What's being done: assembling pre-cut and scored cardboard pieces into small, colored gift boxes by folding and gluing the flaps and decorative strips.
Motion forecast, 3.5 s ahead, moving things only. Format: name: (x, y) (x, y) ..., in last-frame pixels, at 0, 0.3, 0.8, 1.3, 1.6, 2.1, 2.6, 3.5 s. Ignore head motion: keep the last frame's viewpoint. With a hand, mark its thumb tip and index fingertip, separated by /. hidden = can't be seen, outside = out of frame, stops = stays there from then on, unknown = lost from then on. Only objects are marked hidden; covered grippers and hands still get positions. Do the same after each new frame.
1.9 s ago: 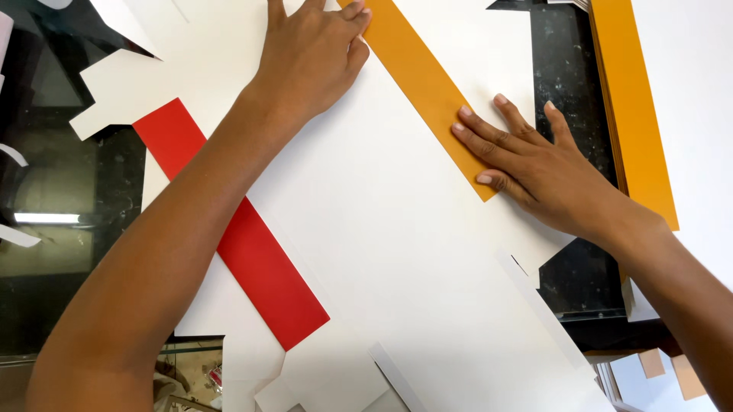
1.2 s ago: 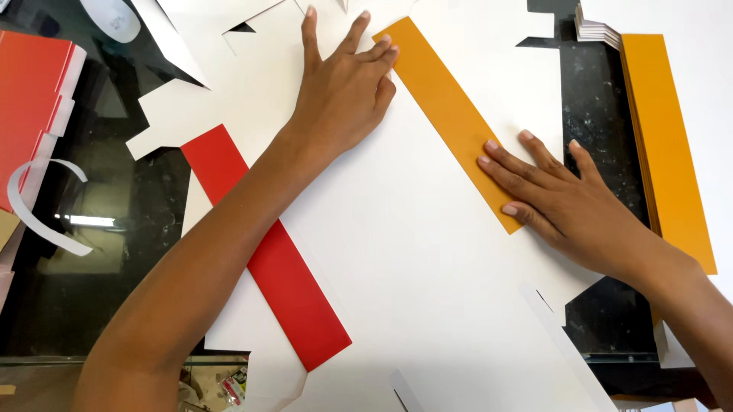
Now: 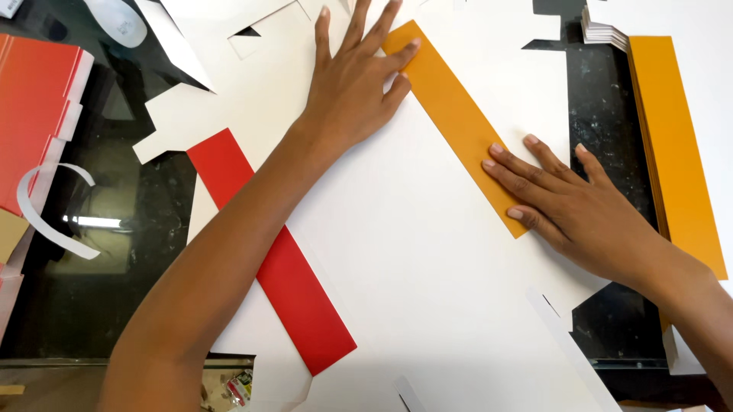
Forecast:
white cardboard box blank with orange and red strips: (362, 191) (362, 193) (367, 194) (373, 195) (375, 195) (380, 188) (373, 194) (371, 192)
left hand: (399, 64)/(415, 37) (405, 66)/(422, 41) (418, 76)/(433, 51) (472, 144)/(483, 108) (520, 218)/(520, 166) (549, 260)/(558, 214) (511, 198)/(526, 171) (390, 33)/(406, 3)
right hand: (516, 210)/(488, 159) (515, 209)/(487, 160) (517, 210)/(487, 161) (560, 178)/(518, 133) (572, 171)/(536, 122) (574, 168)/(540, 118) (564, 173)/(522, 133) (541, 206)/(533, 123)

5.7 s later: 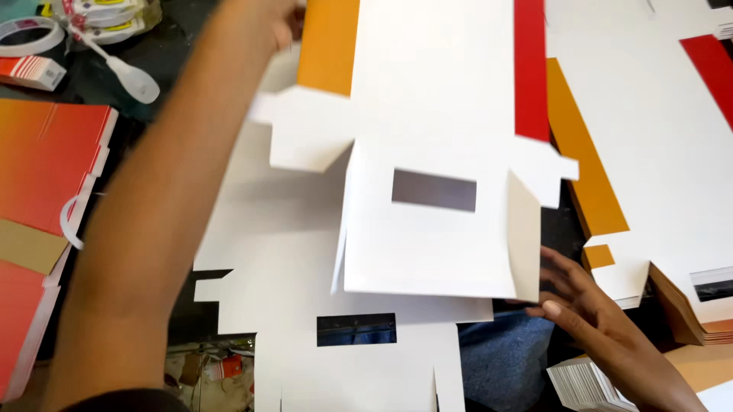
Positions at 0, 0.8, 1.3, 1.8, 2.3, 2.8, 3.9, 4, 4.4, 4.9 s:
white cardboard box blank with orange and red strips: (435, 74) (390, 131) (379, 138) (369, 152) (377, 172) (373, 176) (364, 171) (360, 172) (342, 164) (344, 165)
left hand: (329, 9)/(331, 9) (291, 160)/(290, 122) (260, 252)/(271, 233) (325, 302)/(324, 266) (368, 329)/(371, 302) (353, 336)/(369, 306) (347, 286)/(336, 280) (337, 297)/(331, 277) (323, 272)/(294, 267) (325, 246)/(307, 259)
right hand: (542, 305)/(526, 254) (502, 319)/(514, 270) (480, 303)/(491, 250) (472, 314)/(476, 264) (505, 316)/(481, 317) (462, 293)/(450, 287) (427, 285)/(416, 275) (427, 277)/(416, 272) (398, 278)/(378, 265) (397, 266)/(357, 250)

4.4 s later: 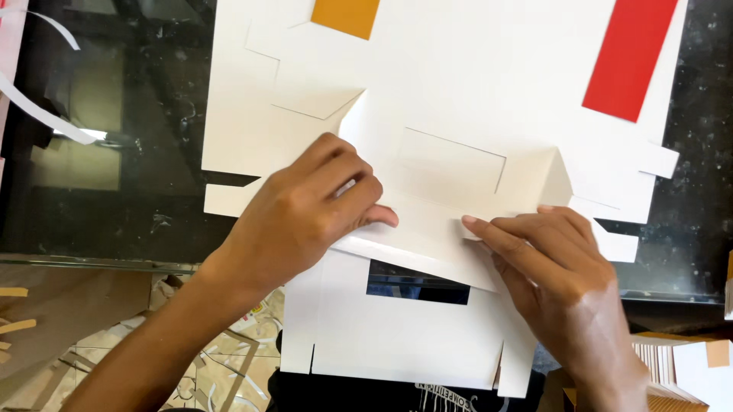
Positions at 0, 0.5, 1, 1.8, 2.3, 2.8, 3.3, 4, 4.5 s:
white cardboard box blank with orange and red strips: (479, 44) (476, 48) (476, 39) (485, 5) (501, 5) outside outside outside outside
left hand: (396, 213)/(359, 200) (404, 176)/(376, 190) (404, 183)/(381, 192) (313, 162)/(310, 140) (271, 74)/(264, 26) (281, 78)/(263, 41) (279, 89)/(269, 41) (275, 84)/(262, 47) (272, 96)/(257, 59)
right hand: (497, 238)/(476, 218) (495, 221)/(451, 191) (507, 226)/(423, 199) (514, 298)/(524, 224) (644, 203)/(683, 181) (634, 183)/(691, 161) (635, 182)/(699, 165) (626, 213)/(619, 174) (622, 205)/(625, 169)

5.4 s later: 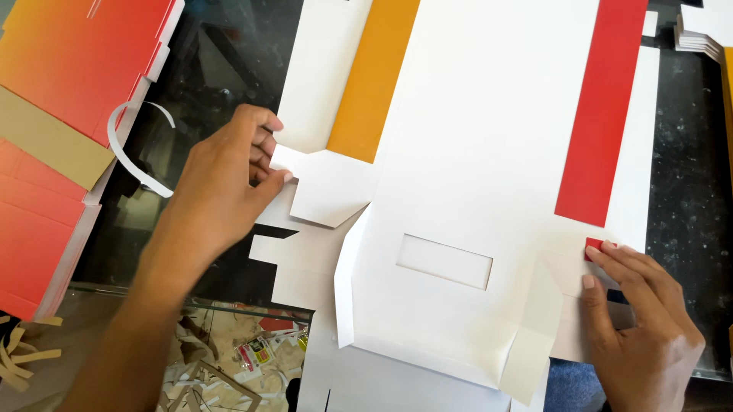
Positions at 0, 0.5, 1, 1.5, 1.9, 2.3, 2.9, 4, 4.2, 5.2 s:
white cardboard box blank with orange and red strips: (483, 92) (479, 106) (482, 94) (488, 91) (480, 99) (480, 99) (467, 113) (465, 111) (469, 108) (469, 106)
small translucent glue bottle: hidden hidden hidden hidden (230, 113) (245, 220) (247, 221) (230, 243) (218, 270) (227, 231)
left hand: (287, 180)/(281, 148) (304, 203)/(323, 166) (198, 43)/(213, 41) outside/(210, 20) (229, 117)/(219, 104) (242, 224)/(236, 205) (250, 224)/(241, 205) (237, 247)/(229, 228) (221, 278)/(217, 255) (216, 255)/(235, 226)
right hand: (596, 270)/(600, 249) (596, 266)/(598, 249) (608, 274)/(619, 248) (613, 274)/(631, 248) (646, 279)/(662, 236) (460, 173)/(429, 149) (351, 152)/(274, 167) (359, 159)/(295, 166) (366, 172)/(314, 171) (370, 194)/(320, 184)

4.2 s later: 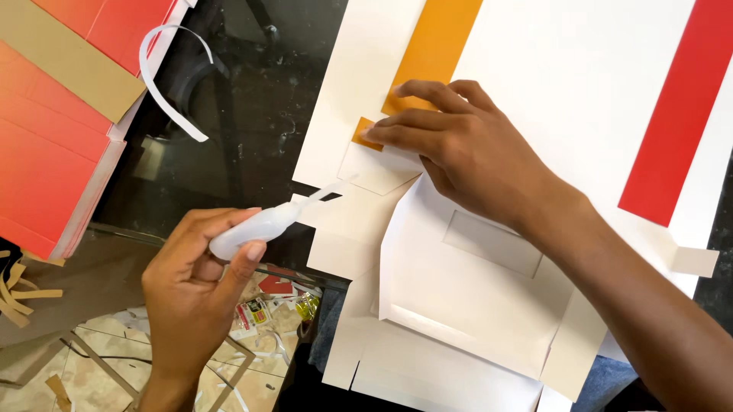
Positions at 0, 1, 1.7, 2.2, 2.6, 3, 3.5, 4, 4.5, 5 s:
white cardboard box blank with orange and red strips: (561, 78) (569, 75) (617, 105) (601, 113) (597, 123) (586, 129) (590, 125) (584, 120) (573, 125) (568, 110)
small translucent glue bottle: (258, 229) (268, 190) (498, 220) (671, 243) (690, 253) (695, 253) (643, 226) (491, 113) (332, 84) (289, 11)
left hand: (259, 238)/(255, 212) (259, 212)/(276, 182) (454, 223)/(458, 181) (626, 231)/(644, 219) (628, 240)/(649, 236) (597, 220)/(640, 238) (600, 221)/(620, 208) (451, 124)/(432, 87) (326, 86)/(306, 64) (295, 13)/(276, 1)
right hand: (422, 140)/(367, 132) (423, 165)/(372, 147) outside (694, 319)/(713, 279) (679, 316)/(697, 272) (674, 318)/(701, 273) (680, 315)/(686, 262) (662, 303)/(663, 252) (658, 306)/(665, 254) (653, 298)/(661, 258)

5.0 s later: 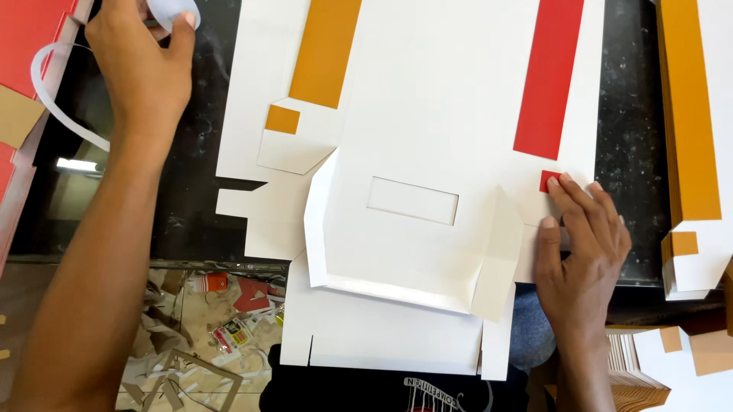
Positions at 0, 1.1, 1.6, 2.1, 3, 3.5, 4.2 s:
white cardboard box blank with orange and red strips: (435, 63) (434, 88) (441, 98) (442, 101) (437, 108) (432, 121) (430, 122)
small translucent glue bottle: (172, 10) (189, 41) hidden hidden hidden hidden hidden
left hand: (186, 15)/(163, 5) (289, 247)/(300, 210) (383, 244)/(377, 247) (385, 212)/(394, 218) (356, 240)/(362, 234) (337, 263)/(338, 261) (337, 259)/(338, 261)
right hand: (553, 220)/(553, 185) (533, 282)/(560, 247) (503, 253)/(517, 252) (489, 227)/(473, 231) (479, 250)/(417, 226) (495, 245)/(419, 231) (492, 241)/(419, 230)

